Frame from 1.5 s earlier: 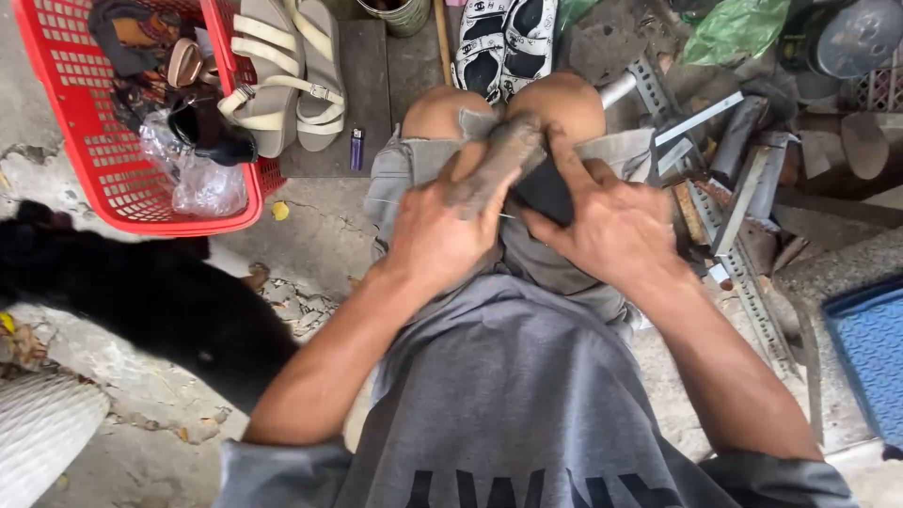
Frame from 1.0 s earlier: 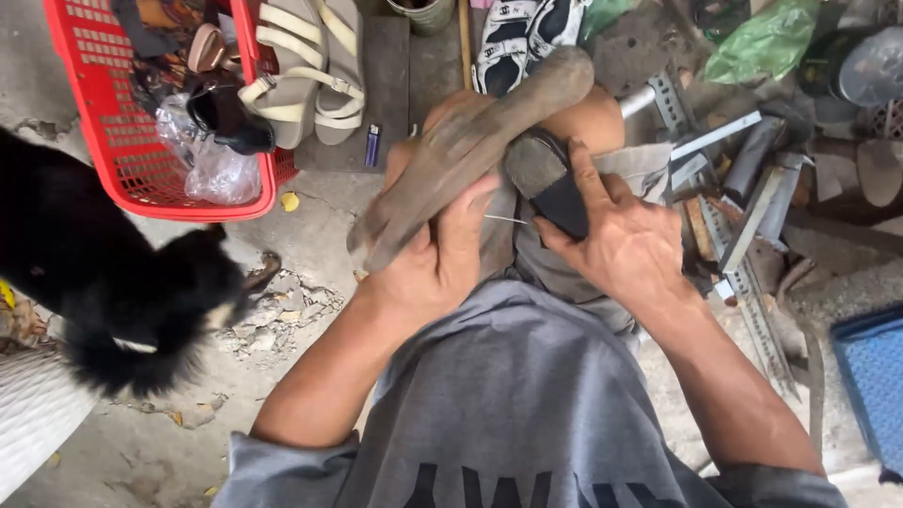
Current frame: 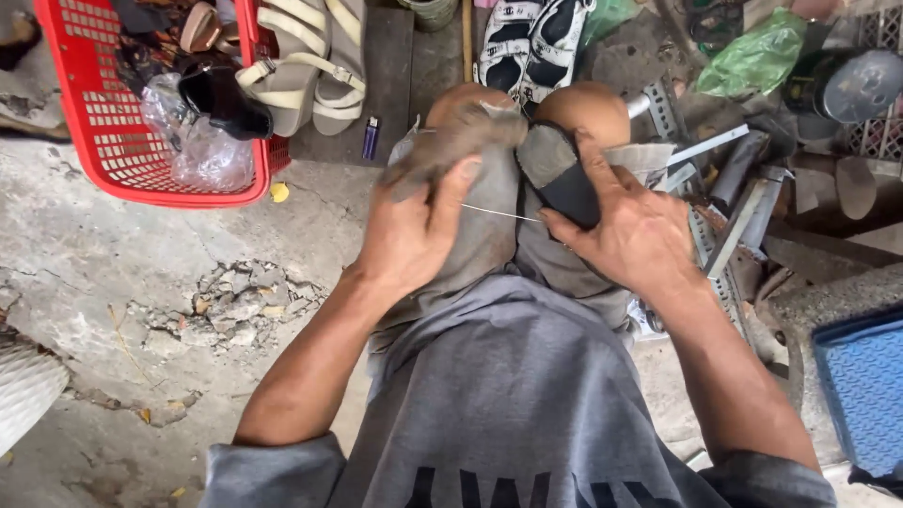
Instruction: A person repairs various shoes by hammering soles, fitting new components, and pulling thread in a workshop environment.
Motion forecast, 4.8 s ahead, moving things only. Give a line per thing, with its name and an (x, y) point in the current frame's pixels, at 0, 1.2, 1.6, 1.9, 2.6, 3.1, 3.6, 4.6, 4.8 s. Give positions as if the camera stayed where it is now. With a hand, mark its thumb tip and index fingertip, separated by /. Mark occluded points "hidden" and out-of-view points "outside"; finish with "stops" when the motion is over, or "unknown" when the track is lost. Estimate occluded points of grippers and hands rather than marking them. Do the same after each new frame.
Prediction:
metal claw hammer: (444, 148) (467, 211) (505, 183) (503, 199) (573, 177) (564, 193) (530, 197) (503, 188) (495, 226)
black heeled shoe with buckle: (562, 179) (561, 187) (561, 190) (567, 192) (618, 196) (594, 193) (578, 187) (559, 191) (562, 200)
left hand: (467, 166)/(465, 193) (483, 240)/(487, 217) (535, 196)/(511, 184) (530, 194)/(512, 180) (557, 200)/(576, 161) (531, 222)/(524, 195) (515, 210)/(504, 177) (524, 196)/(507, 183) (517, 247)/(517, 219)
right hand: (544, 216)/(584, 130) (538, 217)/(582, 132) (544, 220)/(579, 135) (548, 222)/(585, 143) (589, 215)/(609, 153) (573, 222)/(607, 133) (553, 220)/(589, 131) (542, 226)/(582, 141) (543, 226)/(584, 143)

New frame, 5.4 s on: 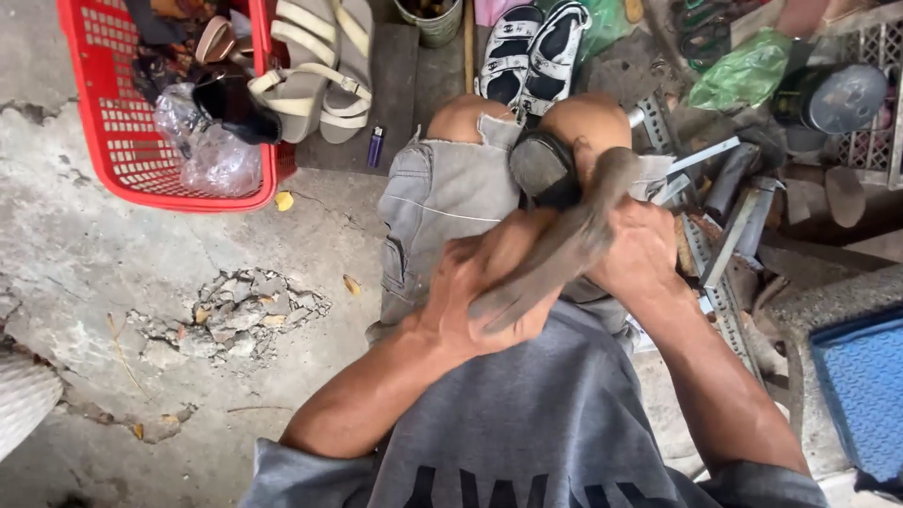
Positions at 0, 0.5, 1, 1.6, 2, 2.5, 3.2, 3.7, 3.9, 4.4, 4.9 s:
metal claw hammer: (557, 247) (489, 181) (320, 123) (395, 123) (400, 116) (400, 116) (400, 116) (400, 116) (396, 106) (541, 135) (510, 153)
black heeled shoe with buckle: (550, 181) (555, 198) (580, 204) (590, 200) (581, 188) (571, 191) (596, 161) (598, 141) (594, 139) (579, 146) (588, 157)
left hand: (558, 255)/(562, 229) (507, 192)/(519, 150) (351, 125)/(333, 91) (403, 144)/(396, 120) (392, 97)/(399, 96) (540, 186)/(515, 101) (380, 149)/(376, 135) (389, 163)/(377, 142) (398, 130)/(388, 127) (510, 178)/(535, 151) (489, 207)/(490, 185)
right hand: (558, 223)/(585, 202) (536, 223)/(578, 144) (556, 228)/(600, 152) (560, 225)/(615, 156) (546, 215)/(580, 141) (543, 228)/(589, 133) (606, 209)/(633, 140) (576, 175)/(632, 117) (579, 167)/(628, 104) (553, 176)/(609, 105) (561, 185)/(619, 112)

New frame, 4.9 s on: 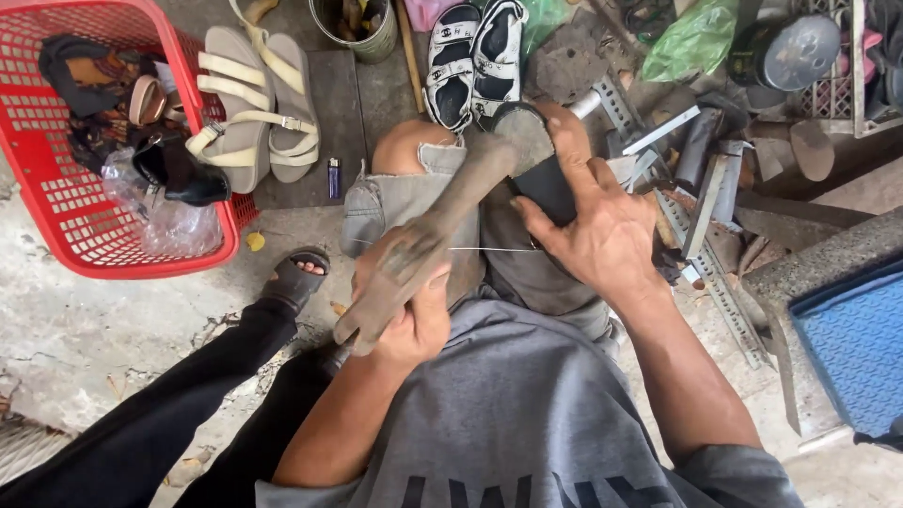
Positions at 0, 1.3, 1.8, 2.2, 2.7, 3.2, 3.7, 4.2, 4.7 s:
metal claw hammer: (420, 247) (450, 192) (451, 179) (384, 156) (425, 201) (457, 228) (344, 171) (263, 163) (340, 141)
black heeled shoe with buckle: (539, 172) (514, 175) (509, 175) (509, 169) (508, 173) (511, 171) (509, 171) (536, 182) (538, 179)
left hand: (432, 264)/(431, 238) (457, 255)/(447, 229) (463, 201)/(444, 193) (415, 184)/(427, 196) (440, 224)/(434, 204) (446, 205)/(501, 179) (382, 200)/(391, 197) (288, 174)/(291, 170) (366, 158)/(349, 134)
right hand: (517, 202)/(563, 124) (503, 213)/(534, 136) (502, 207)/(531, 130) (499, 206)/(533, 128) (498, 206)/(528, 126) (505, 213)/(534, 132) (500, 208)/(532, 127) (519, 210)/(555, 126) (520, 209)/(560, 124)

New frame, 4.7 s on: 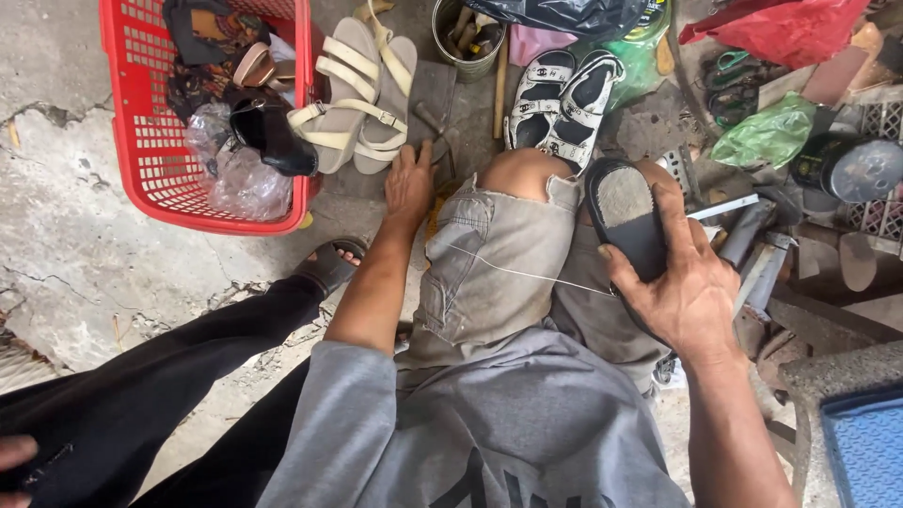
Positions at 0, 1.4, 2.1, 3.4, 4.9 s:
metal claw hammer: (437, 141) (437, 141) (437, 141) (437, 141) (462, 251)
black heeled shoe with buckle: (632, 230) (695, 269) (643, 241) (607, 196) (601, 203)
left hand: (435, 167)/(427, 141) (619, 336)/(613, 224) (579, 318)/(580, 240) (433, 179)/(429, 164) (501, 265)/(477, 311)
right hand: (608, 253)/(665, 185) (652, 325)/(778, 287) (627, 328)/(633, 287) (558, 284)/(569, 270) (600, 212)/(591, 235)

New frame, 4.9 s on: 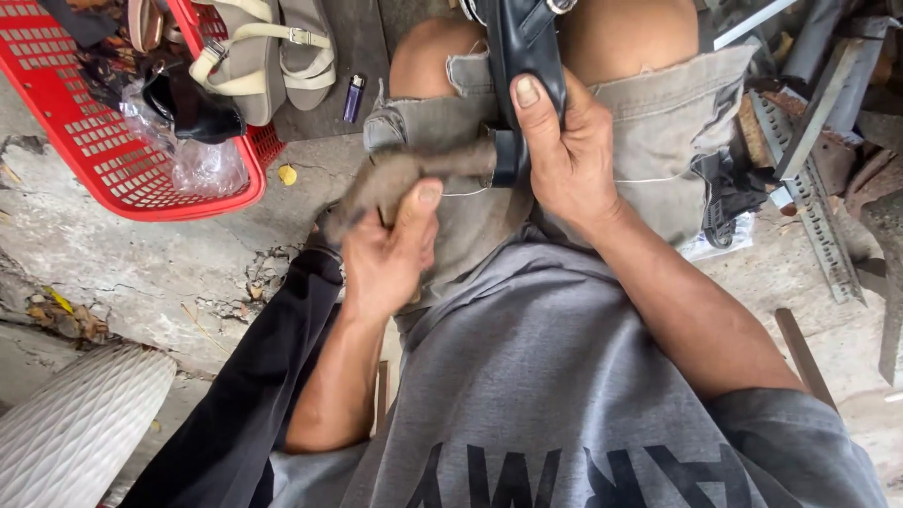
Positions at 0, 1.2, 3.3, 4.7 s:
metal claw hammer: (395, 181) (397, 214) (433, 248) (379, 265)
black heeled shoe with buckle: (528, 71) (522, 101) (710, 151) (708, 78)
left hand: (431, 189)/(420, 250) (430, 213)/(418, 283) (481, 236)/(471, 204) (461, 262)/(451, 245)
right hand: (526, 85)/(530, 120) (535, 85)/(532, 114) (541, 190)/(567, 172) (564, 142)/(621, 96)

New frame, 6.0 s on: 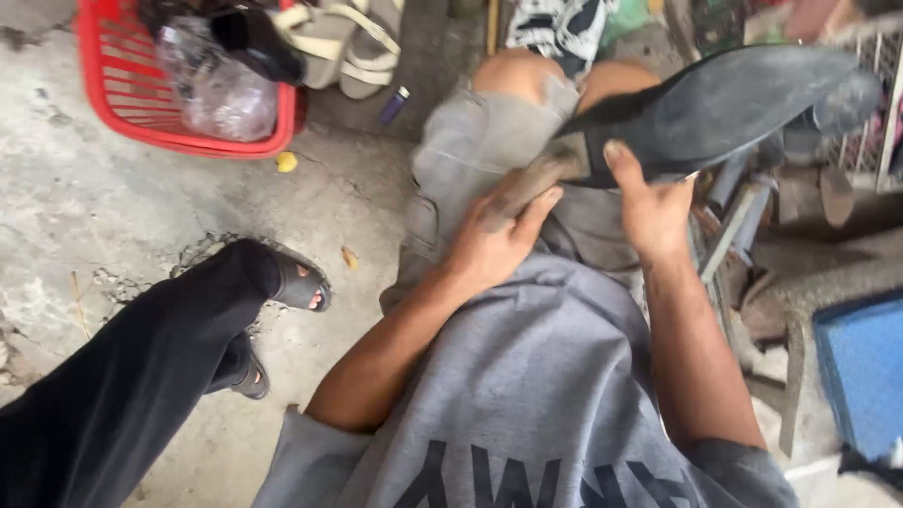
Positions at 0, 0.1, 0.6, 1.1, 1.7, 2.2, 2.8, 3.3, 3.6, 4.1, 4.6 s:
metal claw hammer: (525, 190) (489, 177) (434, 74) (419, 86) stops
black heeled shoe with buckle: (698, 120) (710, 128) (732, 142) (693, 103) (664, 104) (630, 132) (629, 89) (624, 117) (612, 124) (494, 29) (568, 13)
left hand: (554, 185)/(546, 169) (525, 174)/(514, 152) (435, 100)/(437, 77) (399, 69)/(393, 48) (576, 147)/(590, 50) (311, 40)/(246, 0) (521, 89)/(505, 10) (602, 160)/(589, 65) (543, 178)/(544, 105) (491, 171)/(463, 125) (514, 167)/(512, 120)
right hand: (619, 141)/(642, 132) (633, 149)/(659, 138) (676, 157)/(712, 127) (670, 110)/(664, 101) (600, 224)/(610, 183) (616, 172)/(655, 93) (626, 153)/(655, 67) (665, 166)/(673, 55) (629, 198)/(644, 93) (508, 200)/(523, 104) (584, 177)/(608, 106)

